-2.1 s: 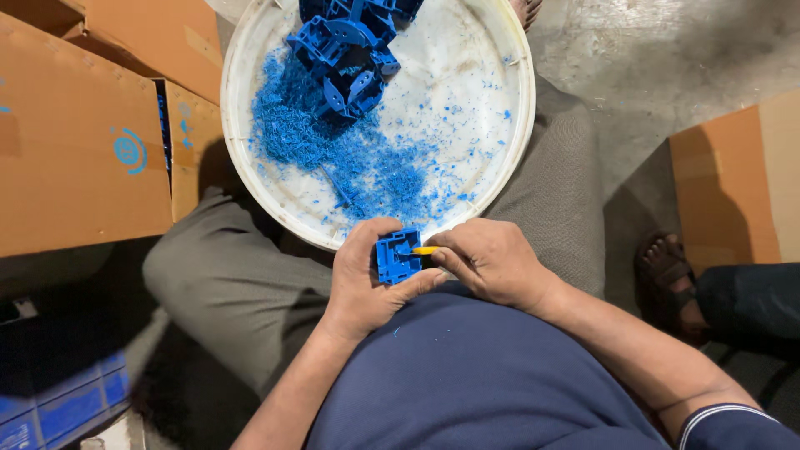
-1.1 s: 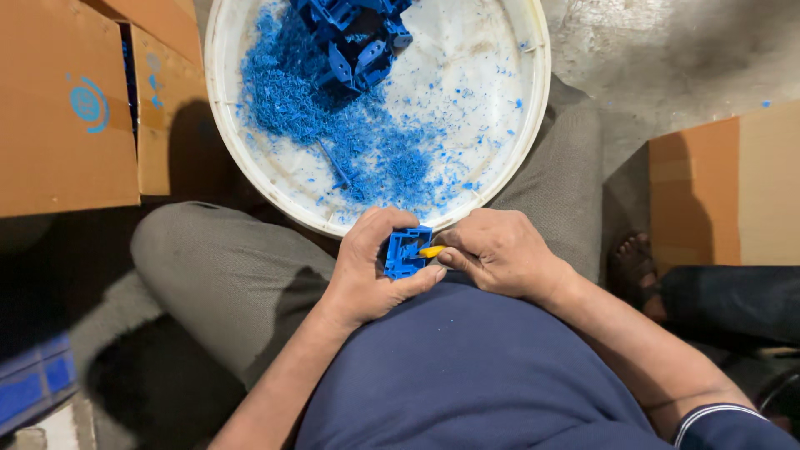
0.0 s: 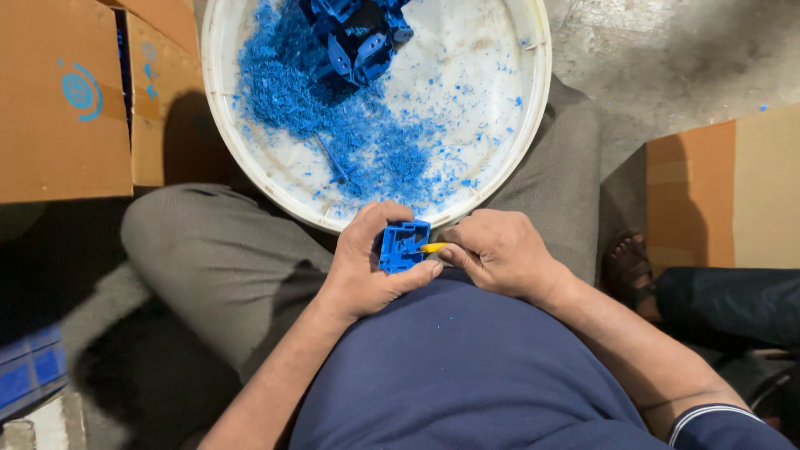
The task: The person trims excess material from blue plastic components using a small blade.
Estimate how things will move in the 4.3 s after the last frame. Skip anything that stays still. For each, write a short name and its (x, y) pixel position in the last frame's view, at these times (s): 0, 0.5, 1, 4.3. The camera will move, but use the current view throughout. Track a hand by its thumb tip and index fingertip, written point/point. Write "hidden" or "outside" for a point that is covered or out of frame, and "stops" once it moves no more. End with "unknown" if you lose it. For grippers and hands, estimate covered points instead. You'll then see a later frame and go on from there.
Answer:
yellow utility knife: (434, 247) (430, 241) (451, 217) (452, 99)
blue plastic housing with tab: (404, 247) (407, 245) (403, 222) (395, 91)
left hand: (436, 268)/(411, 223) (440, 267)/(415, 225) (438, 250)/(412, 200) (409, 80)/(400, 72)
right hand: (442, 253)/(448, 244) (437, 249)/(442, 237) (460, 219)/(448, 228) (450, 136)/(441, 128)

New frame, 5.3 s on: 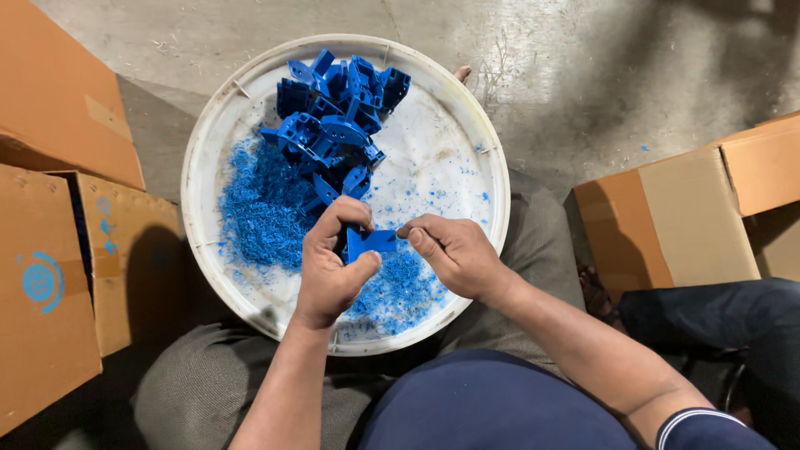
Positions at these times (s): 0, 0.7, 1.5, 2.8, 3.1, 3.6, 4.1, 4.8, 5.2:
yellow utility knife: hidden hidden (417, 238) (424, 257) (434, 251) (425, 92) (426, 96) (424, 129) (443, 201)
blue plastic housing with tab: (370, 245) (356, 238) (377, 265) (381, 268) (391, 260) (291, 113) hidden hidden hidden
blue plastic housing with slots: (392, 89) (392, 89) (392, 89) (392, 89) (392, 89) (392, 89) (392, 89) (403, 140) (408, 223)
left hand: (373, 257)/(366, 231) (365, 252)/(356, 224) (366, 228)/(379, 229) (378, 226)/(388, 238) (387, 220)/(400, 232) (387, 187)/(375, 185) (297, 196)/(293, 194) (366, 242)/(357, 250) (397, 227)/(385, 201)
right hand: (408, 236)/(401, 234) (397, 276)/(394, 268) (392, 266)/(403, 239) (399, 268)/(430, 270) (420, 268)/(419, 246) (396, 143)/(389, 129) (409, 112)/(406, 107) (416, 141)/(425, 133) (428, 216)/(434, 216)

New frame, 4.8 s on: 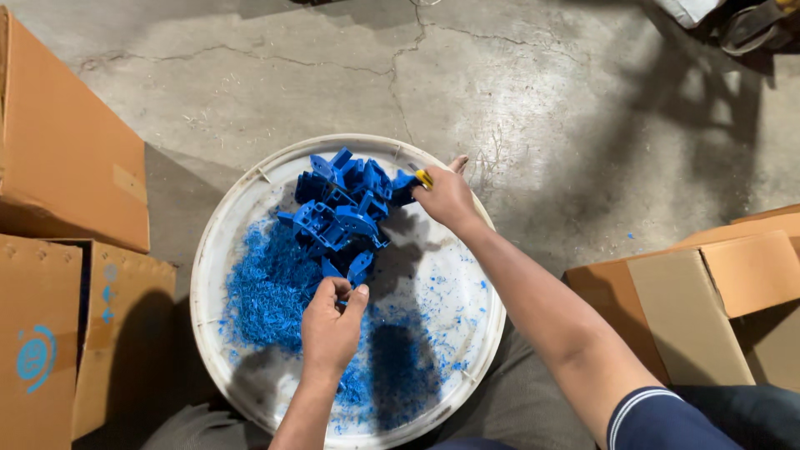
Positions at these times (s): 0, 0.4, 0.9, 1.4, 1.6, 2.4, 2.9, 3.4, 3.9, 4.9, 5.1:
yellow utility knife: (424, 179) (440, 251) (413, 256) (403, 271) (398, 275) (393, 283) (396, 303) (406, 263) (396, 267) (404, 263) (398, 267)
blue plastic housing with slots: (404, 188) (405, 274) (382, 283) (371, 299) (370, 300) (366, 302) (367, 300) (367, 288) (363, 292) (374, 287) (373, 285)
left hand: (364, 288)/(354, 295) (395, 276)/(385, 250) (377, 263)/(390, 250) (364, 238)/(369, 248) (365, 242)/(367, 248) (366, 245)/(363, 252) (362, 245)/(358, 252) (343, 242)/(365, 261) (347, 245)/(365, 263) (350, 241)/(358, 272) (356, 241)/(359, 272)
right hand: (416, 189)/(424, 182) (424, 265)/(430, 265) (419, 263)/(404, 252) (373, 331)/(389, 265) (371, 335)/(391, 272) (368, 329)/(396, 287) (368, 323)/(405, 308) (380, 290)/(393, 265) (368, 308)/(398, 273) (379, 296)/(405, 267) (373, 297)/(403, 270)

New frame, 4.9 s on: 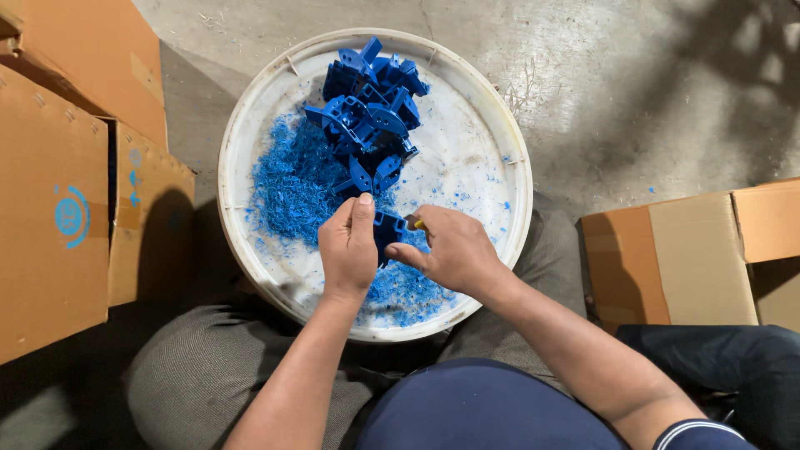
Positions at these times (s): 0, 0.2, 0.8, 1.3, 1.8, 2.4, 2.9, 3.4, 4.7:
yellow utility knife: (416, 224) (410, 228) (410, 239) (408, 225) (407, 238) (418, 225) (405, 226) stops
blue plastic housing with slots: (389, 235) (389, 233) (387, 231) (377, 220) (376, 216) (382, 236) (382, 241) (382, 241) (380, 235)
left hand: (364, 197)/(369, 230) (370, 197)/(370, 231) (370, 195)/(370, 226) (371, 214)/(366, 215) (376, 219)/(368, 216) (369, 201)/(374, 215) stops
right hand: (390, 255)/(416, 229) (383, 255)/(415, 232) (387, 255)/(414, 246) (378, 250)/(407, 236) (377, 248)/(410, 251) (381, 270)/(409, 229) (379, 288)/(408, 232) (377, 290)/(406, 229) (375, 277)/(411, 236)

